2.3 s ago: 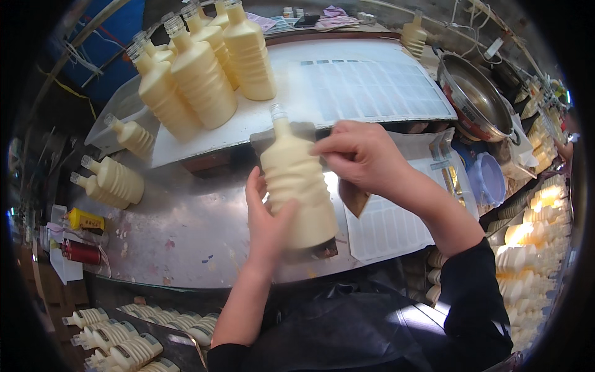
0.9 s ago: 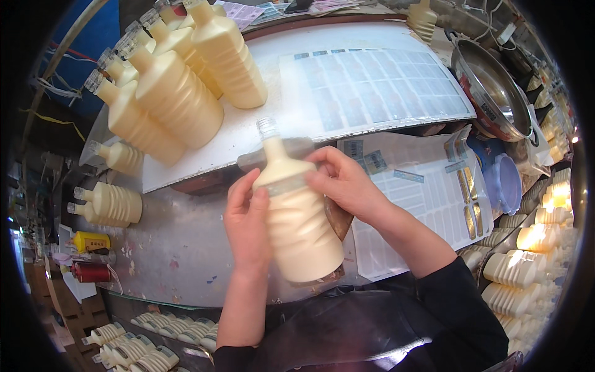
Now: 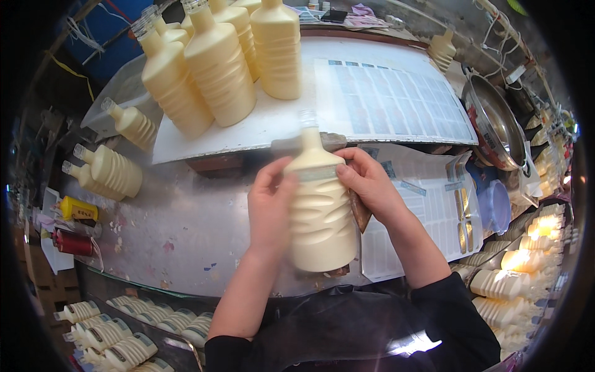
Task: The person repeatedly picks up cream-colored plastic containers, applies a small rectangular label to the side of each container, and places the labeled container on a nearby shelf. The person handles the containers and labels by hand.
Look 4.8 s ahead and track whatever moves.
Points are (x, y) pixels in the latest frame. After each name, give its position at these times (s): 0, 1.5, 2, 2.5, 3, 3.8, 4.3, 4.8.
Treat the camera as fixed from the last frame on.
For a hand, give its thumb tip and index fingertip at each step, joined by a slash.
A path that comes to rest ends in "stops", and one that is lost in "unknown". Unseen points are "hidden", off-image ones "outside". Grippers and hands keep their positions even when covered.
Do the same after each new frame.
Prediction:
flat brown scraper: (361, 212) (378, 211) (369, 227) (352, 249) (358, 214) (351, 212) (351, 212) (360, 190)
blue-gray strip label: (316, 173) (327, 175) (326, 176) (302, 177) (306, 174) (307, 174) stops
left hand: (293, 173)/(288, 160) (319, 204)/(289, 173) (320, 210)/(294, 176) (289, 207)/(291, 177) (284, 187)/(272, 162) (279, 173)/(279, 162) (277, 171)/(280, 163) (276, 169)/(282, 161)
right hand: (335, 168)/(332, 161) (360, 166)/(345, 166) (350, 184)/(334, 177) (337, 197)/(328, 174) (339, 171)/(334, 157) (330, 163)/(328, 161) (330, 164)/(331, 164) (352, 152)/(343, 148)

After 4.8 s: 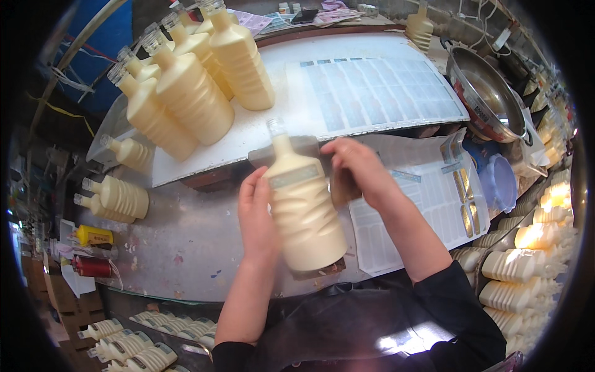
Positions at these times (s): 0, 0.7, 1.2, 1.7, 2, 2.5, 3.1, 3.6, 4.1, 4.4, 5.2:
cream ribbed bottle: (304, 207) (304, 208) (313, 229) (311, 218) (310, 209) (305, 209) (310, 202) (308, 211) (309, 206) (306, 223) (301, 204)
flat brown scraper: (344, 187) (318, 135) (260, 142) (281, 140) (316, 141) (318, 139) (305, 137) (272, 137) (316, 130) (265, 137) (384, 166)
small blue rectangular label: (375, 162) (375, 162) (375, 162) (375, 162) (375, 162) (375, 162) (375, 162) (375, 162) (375, 162) (375, 166) (374, 176)
left hand: (259, 178)/(265, 169) (272, 183)/(267, 170) (312, 199)/(269, 168) (305, 192)/(269, 168) (283, 177)/(276, 169) (278, 198)/(266, 185) (315, 210)/(276, 191) (308, 209)/(270, 180) (297, 214)/(264, 177) (293, 210)/(256, 181) (288, 216)/(260, 186)
right hand: (329, 150)/(322, 147) (325, 137)/(327, 115) (273, 151)/(275, 131) (294, 153)/(286, 127) (325, 145)/(321, 120) (327, 144)/(324, 119) (313, 140)/(311, 114) (281, 150)/(278, 125) (324, 142)/(321, 117) (271, 153)/(269, 134) (386, 160)/(381, 144)

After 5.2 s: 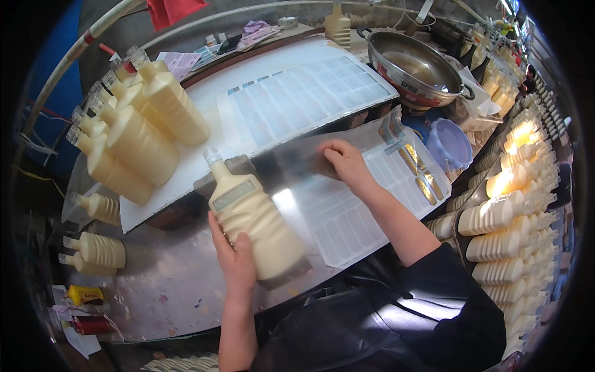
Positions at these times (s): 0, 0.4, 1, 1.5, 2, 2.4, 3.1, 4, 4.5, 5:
flat brown scraper: (324, 165) (329, 187) (339, 234) (345, 275) (330, 275) (317, 274) (319, 269) stops
small blue rectangular label: (321, 176) (323, 180) (337, 244) (305, 246) (276, 250) stops
left hand: (242, 233)/(213, 212) (245, 245)/(214, 226) (253, 260)/(230, 243) (261, 268)/(243, 252) (258, 246)/(236, 236) (259, 256)/(237, 240) (265, 258)/(236, 242) stops
right hand: (324, 158)/(317, 145) (338, 203)/(328, 188) (355, 269)/(345, 250) (314, 248)/(313, 246) (294, 268)/(277, 260) (289, 250)/(295, 222) (283, 245)/(290, 219) stops

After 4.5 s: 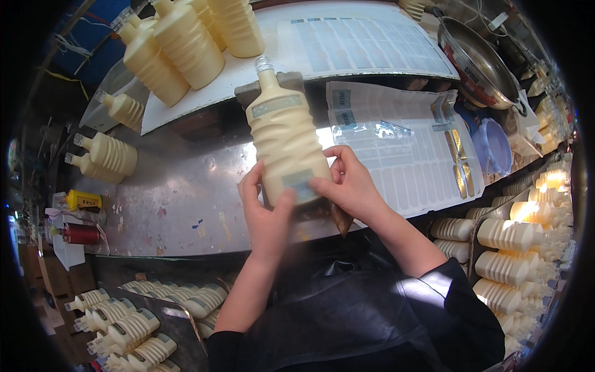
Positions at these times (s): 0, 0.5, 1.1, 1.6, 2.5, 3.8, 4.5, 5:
cream ribbed bottle: (287, 142) (287, 142) (287, 142) (288, 143) (289, 143) (286, 141) (292, 152) (182, 353)
flat brown scraper: (341, 219) (341, 219) (335, 165) (290, 213) (298, 185) (325, 181) (363, 150) (257, 77)
blue-gray strip label: (276, 106) (276, 106) (278, 106) (278, 106) (281, 103) (278, 106) (278, 128) outside
small blue rectangular label: (299, 186) (300, 186) (300, 186) (301, 186) (299, 185) (297, 182) (310, 206) (210, 345)
left hand: (288, 192)/(261, 164) (290, 191)/(259, 163) (295, 192)/(259, 163) (264, 184)/(256, 162) (276, 173)/(261, 159) (242, 117)/(241, 99) (246, 76)/(235, 82) outside
right hand: (310, 183)/(325, 157) (309, 184)/(325, 157) (336, 153)/(330, 144) (316, 217)/(304, 211) (323, 199)/(307, 188) (308, 221)/(294, 210) (362, 142)/(360, 128) (255, 68)/(248, 55)

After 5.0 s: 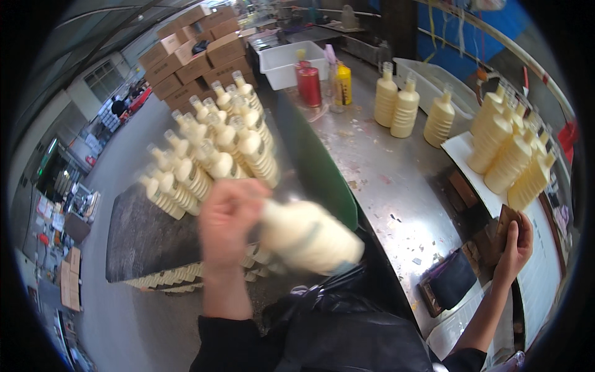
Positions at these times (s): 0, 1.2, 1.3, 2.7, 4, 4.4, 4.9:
cream ribbed bottle: (305, 236) (148, 211) (148, 211) hidden hidden hidden hidden
cream ribbed bottle: (439, 120) (439, 120) (439, 120) (421, 134) (460, 262) (462, 257) (462, 254)
flat brown scraper: (508, 226) (486, 211) (489, 216) (471, 304) (442, 352) (431, 371) (439, 358)
left hand: (257, 203)/(249, 207) (121, 183)/(115, 181) (123, 180)/(117, 177) (436, 101)/(424, 91) (465, 266)/(473, 231) (462, 264)/(470, 227) (455, 264)/(465, 230)
right hand: (513, 223)/(517, 213) (495, 210)/(497, 204) (496, 213)/(498, 208) (478, 307)/(483, 292) (462, 334)/(463, 333) (450, 362)/(458, 359) (460, 352)/(468, 345)

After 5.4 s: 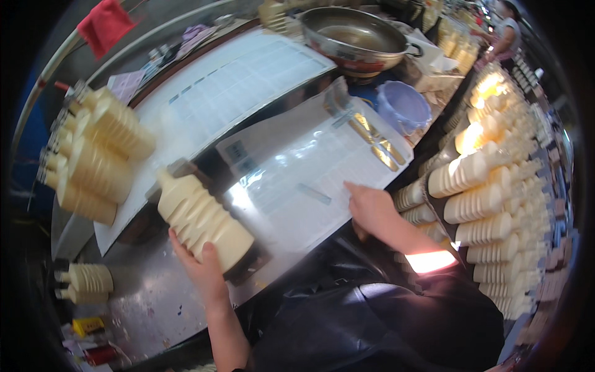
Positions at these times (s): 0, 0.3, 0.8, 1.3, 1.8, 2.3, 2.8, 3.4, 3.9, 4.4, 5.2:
flat brown scraper: (360, 230) (383, 204) (371, 237) (382, 214) (396, 207) (238, 227) (236, 212) (236, 212) (230, 214) (232, 214) (238, 211)
gold strip label: (384, 158) (385, 158) (357, 180) (365, 182) (380, 192) (171, 200) (179, 193) stops
left hand: (208, 243)/(173, 227) (205, 239)/(175, 224) (205, 243)/(174, 225) (207, 241)/(174, 225) (214, 239)/(178, 225) (194, 232)/(164, 216) (171, 207)/(178, 198) (169, 210)/(170, 202) (181, 204)/(170, 198) stops
right hand: (357, 197)/(351, 183) (388, 175)/(388, 169) (370, 208)/(369, 195) (376, 186)/(375, 178) (391, 190)/(390, 195) (190, 195)/(198, 200) (202, 185)/(207, 189) (201, 183)/(207, 183) (192, 192)/(200, 181) (194, 189)/(199, 182) (198, 183)/(195, 183)

